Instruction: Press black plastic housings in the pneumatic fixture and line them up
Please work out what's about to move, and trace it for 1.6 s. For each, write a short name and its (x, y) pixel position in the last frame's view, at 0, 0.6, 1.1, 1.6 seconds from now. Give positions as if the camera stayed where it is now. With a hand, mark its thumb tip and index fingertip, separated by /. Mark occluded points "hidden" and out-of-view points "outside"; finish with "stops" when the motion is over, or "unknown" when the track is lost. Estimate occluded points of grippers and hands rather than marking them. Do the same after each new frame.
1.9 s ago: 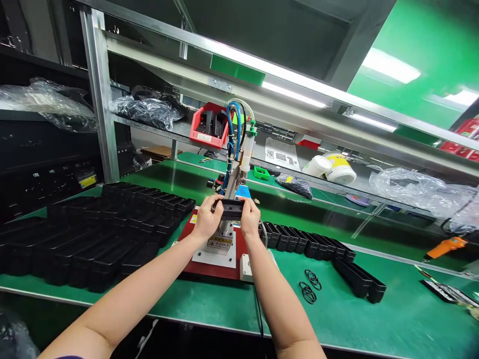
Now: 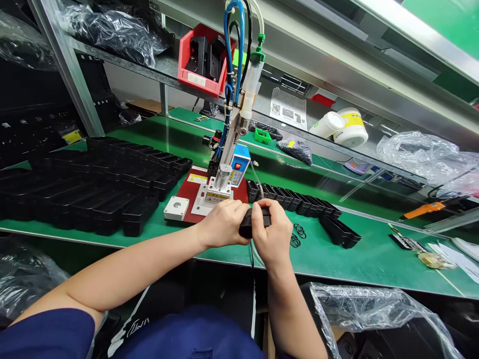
black plastic housing: (253, 221) (255, 229) (258, 239) (252, 236)
left hand: (249, 232)/(246, 217) (259, 243)/(254, 224) (267, 236)/(261, 240) (268, 246)/(254, 237)
right hand: (258, 207)/(256, 209) (265, 212)/(261, 216) (249, 257)/(271, 240) (248, 260)/(264, 248)

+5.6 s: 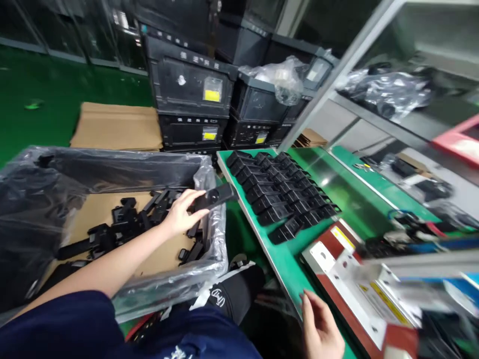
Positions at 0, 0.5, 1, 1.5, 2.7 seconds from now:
black ribbed plastic housing: (212, 197) outside outside outside outside
left hand: (206, 210)/(204, 195) outside/(373, 342) outside (449, 289)/(447, 277) (331, 289)/(346, 294)
right hand: (305, 302)/(308, 292) outside outside outside outside

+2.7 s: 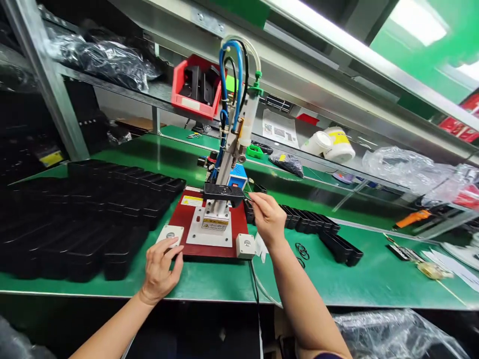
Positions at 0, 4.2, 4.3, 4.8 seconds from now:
black plastic cover piece: hidden (331, 295) (285, 280) (222, 272)
left hand: (179, 252)/(183, 247) (272, 307)/(277, 294) (274, 298)/(275, 279) (217, 300)/(220, 262)
right hand: (255, 202)/(247, 195) (323, 329)/(330, 310) (277, 321)/(280, 306) (240, 316)/(234, 301)

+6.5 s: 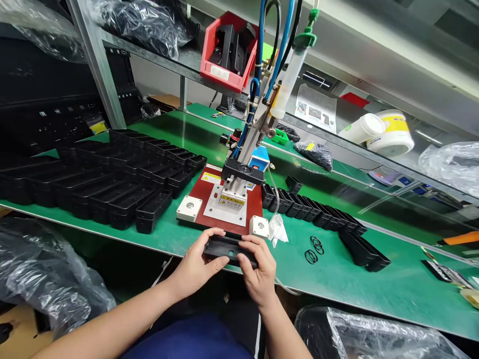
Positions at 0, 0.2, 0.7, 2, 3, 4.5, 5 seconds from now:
black ribbed plastic housing: (243, 173) (243, 173) (244, 173) (246, 173) (283, 249) (344, 247) (344, 247)
black plastic cover piece: (231, 249) (238, 219) (245, 164) (248, 166) (288, 246) (344, 243) (344, 243)
left hand: (227, 254)/(223, 234) (237, 223)/(232, 202) (242, 155)/(242, 154) (237, 147)/(243, 157) (284, 258)/(284, 240) unknown
right hand: (241, 255)/(240, 245) (255, 219)/(250, 212) (259, 160)/(252, 159) (268, 163)/(258, 163) (299, 222)/(287, 233) (345, 265)/(356, 267) (314, 301)/(315, 290)

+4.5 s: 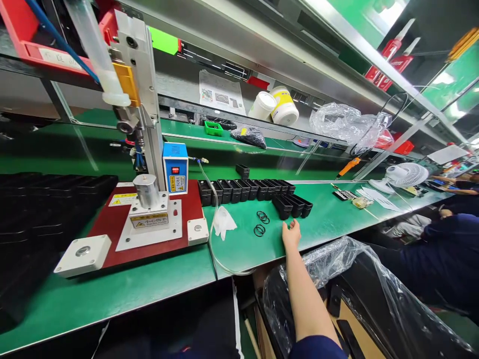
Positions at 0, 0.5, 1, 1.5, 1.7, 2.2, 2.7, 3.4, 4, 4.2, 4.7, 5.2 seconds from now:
black ribbed plastic housing: hidden hidden hidden hidden outside (165, 251) (160, 257) (147, 288) (163, 280) (151, 277) (148, 175) (153, 174)
right hand: (285, 222)/(293, 219) (262, 269)/(262, 258) (197, 255)/(194, 243) unknown

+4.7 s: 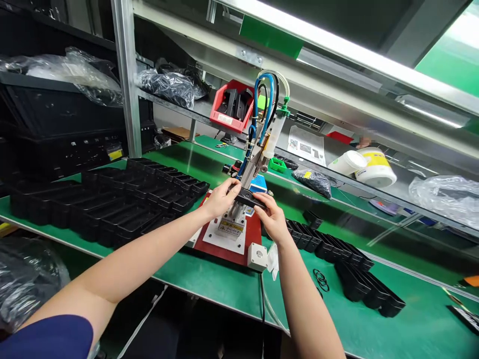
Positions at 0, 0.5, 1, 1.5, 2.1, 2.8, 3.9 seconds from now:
black rubber ring: hidden hidden hidden hidden (317, 275) (248, 199) hidden
left hand: (239, 187)/(241, 189) (238, 187)/(240, 188) (233, 189)/(237, 190) (198, 243)/(203, 233) (187, 256)/(193, 254) stops
right hand: (256, 208)/(253, 197) (255, 203)/(251, 195) (250, 207)/(248, 198) (297, 274)/(297, 273) (317, 277)/(318, 279) (255, 203)/(251, 206) (234, 202)/(241, 188)

